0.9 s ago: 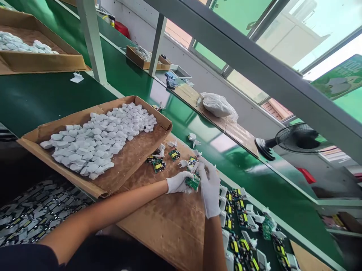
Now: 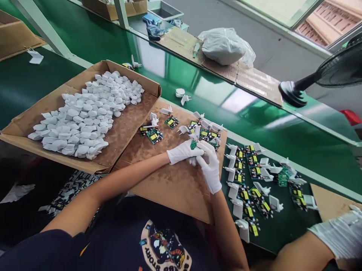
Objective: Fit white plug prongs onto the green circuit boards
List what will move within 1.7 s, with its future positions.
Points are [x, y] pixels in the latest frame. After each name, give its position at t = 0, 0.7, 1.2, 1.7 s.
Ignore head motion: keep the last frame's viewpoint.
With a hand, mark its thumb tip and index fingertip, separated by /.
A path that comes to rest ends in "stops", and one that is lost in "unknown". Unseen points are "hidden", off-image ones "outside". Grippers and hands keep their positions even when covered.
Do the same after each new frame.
green circuit board with white plug: [195, 142] [199, 148] [198, 149] [201, 151]
left hand: [207, 153]/[201, 152] [199, 146]/[199, 150] [195, 141]/[197, 148] [200, 145]/[204, 141]
right hand: [200, 155]/[199, 144] [194, 153]/[192, 150] [192, 152]/[193, 145] [192, 156]/[194, 148]

